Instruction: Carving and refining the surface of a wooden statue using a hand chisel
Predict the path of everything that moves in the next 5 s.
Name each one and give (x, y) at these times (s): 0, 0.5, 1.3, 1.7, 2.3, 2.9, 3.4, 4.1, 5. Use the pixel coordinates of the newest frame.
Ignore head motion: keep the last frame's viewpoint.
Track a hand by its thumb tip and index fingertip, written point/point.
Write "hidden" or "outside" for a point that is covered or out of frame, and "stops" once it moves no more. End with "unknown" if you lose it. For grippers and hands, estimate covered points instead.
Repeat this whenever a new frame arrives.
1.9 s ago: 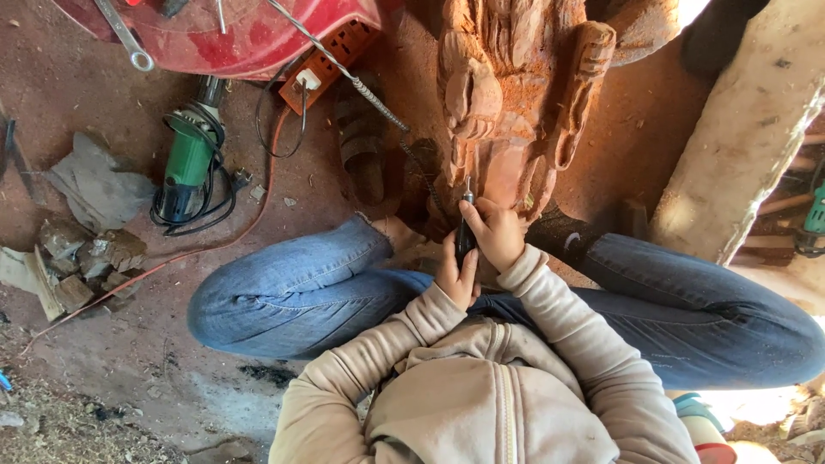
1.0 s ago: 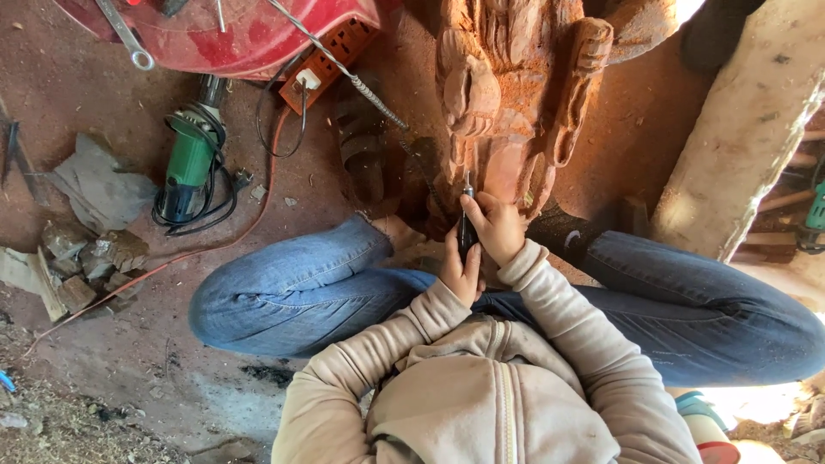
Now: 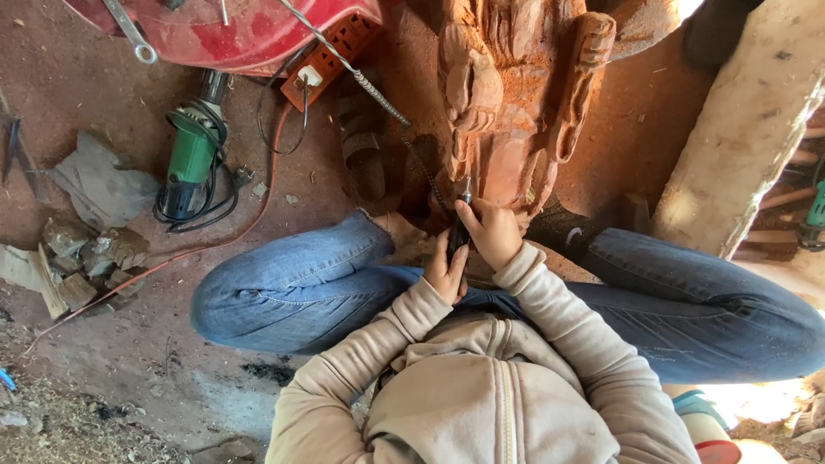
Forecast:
black rotary carving handpiece: (460, 228) (458, 227) (452, 230) (443, 228) (438, 223) (435, 223) (436, 230) (441, 236) (443, 236)
left hand: (462, 246)/(455, 228) (460, 246)/(455, 230) (455, 248)/(453, 233) (446, 248)/(435, 224) (434, 243)/(439, 210) (431, 242)/(439, 210) (432, 249)/(440, 218) (440, 254)/(447, 221) (440, 255)/(445, 221)
right hand: (457, 202)/(475, 223) (454, 202)/(475, 224) (450, 204)/(470, 222) (445, 206)/(461, 237) (447, 200)/(446, 227) (449, 201)/(444, 226) (454, 208)/(448, 230) (456, 215)/(451, 238) (456, 215)/(454, 239)

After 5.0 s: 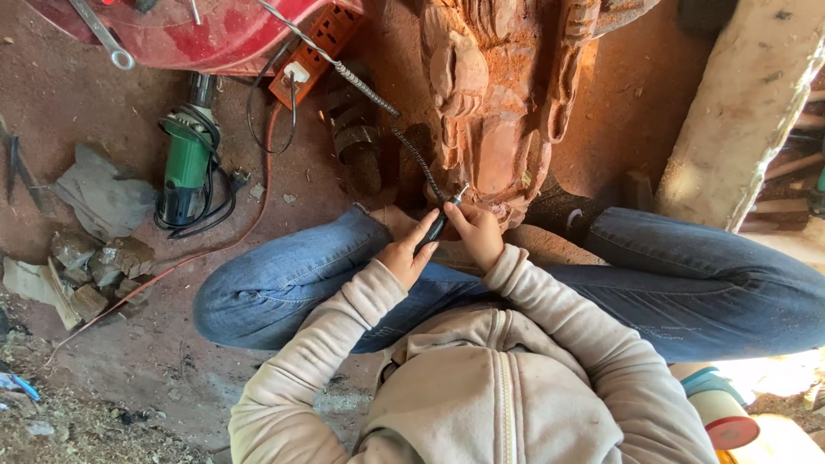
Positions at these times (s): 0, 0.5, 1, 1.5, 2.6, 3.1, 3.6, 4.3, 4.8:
black rotary carving handpiece: (436, 227) (433, 219) (431, 216) (435, 209) (435, 208) (479, 224) (506, 238) (500, 232) (486, 206)
left hand: (434, 247)/(436, 212) (433, 240)/(433, 206) (430, 237)/(432, 203) (433, 229)/(433, 196) (435, 230)/(431, 194) (494, 252)/(473, 216) (509, 256)/(498, 223) (512, 250)/(496, 213) (508, 222)/(483, 177)
right hand: (448, 204)/(449, 230) (443, 196)/(446, 222) (444, 192)/(445, 219) (447, 185)/(446, 207) (445, 182)/(447, 207) (468, 203)/(497, 220) (513, 228)/(520, 224) (491, 215)/(516, 199) (471, 180)/(498, 199)

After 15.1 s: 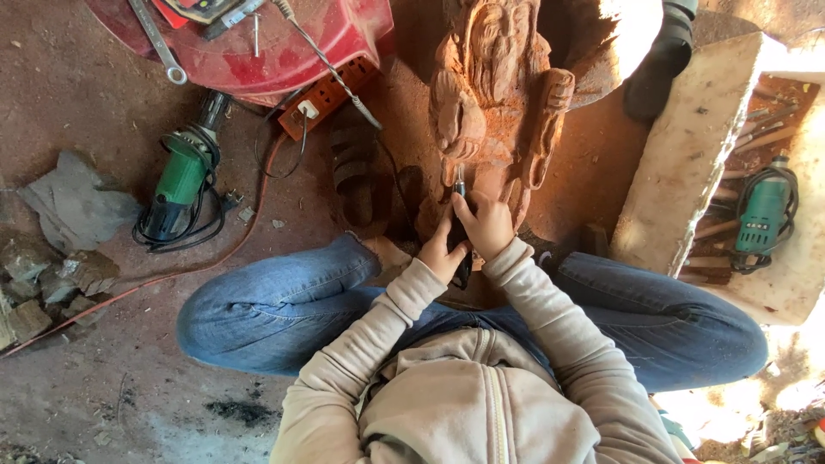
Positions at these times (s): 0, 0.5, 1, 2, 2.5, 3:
black rotary carving handpiece: (458, 228) (449, 256) (426, 264) (408, 264) (446, 286) (441, 287)
left hand: (472, 245)/(454, 201) (463, 268)/(445, 230) (426, 280)/(425, 250) (413, 281)/(410, 248) unknown
right hand: (452, 196)/(470, 213) (442, 225)/(466, 246) (428, 249)/(435, 265) (413, 246)/(416, 263) (454, 271)/(445, 282) (454, 278)/(445, 293)

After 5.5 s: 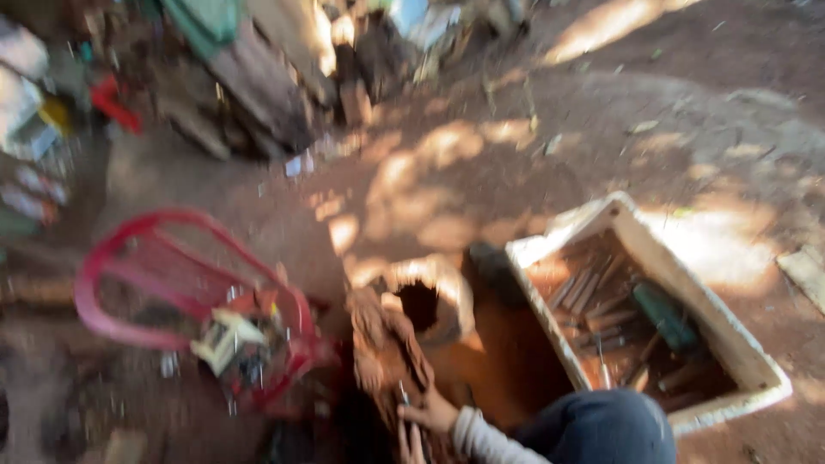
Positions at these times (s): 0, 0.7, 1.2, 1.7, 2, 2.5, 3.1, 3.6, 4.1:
black rotary carving handpiece: (409, 425) (444, 443) (449, 442) stops
right hand: (401, 411)/(409, 407) (429, 429)/(445, 442) (440, 425)/(458, 439) (432, 417)/(449, 435) (439, 419)/(457, 434) (436, 420)/(455, 434) (436, 419)/(455, 431) stops

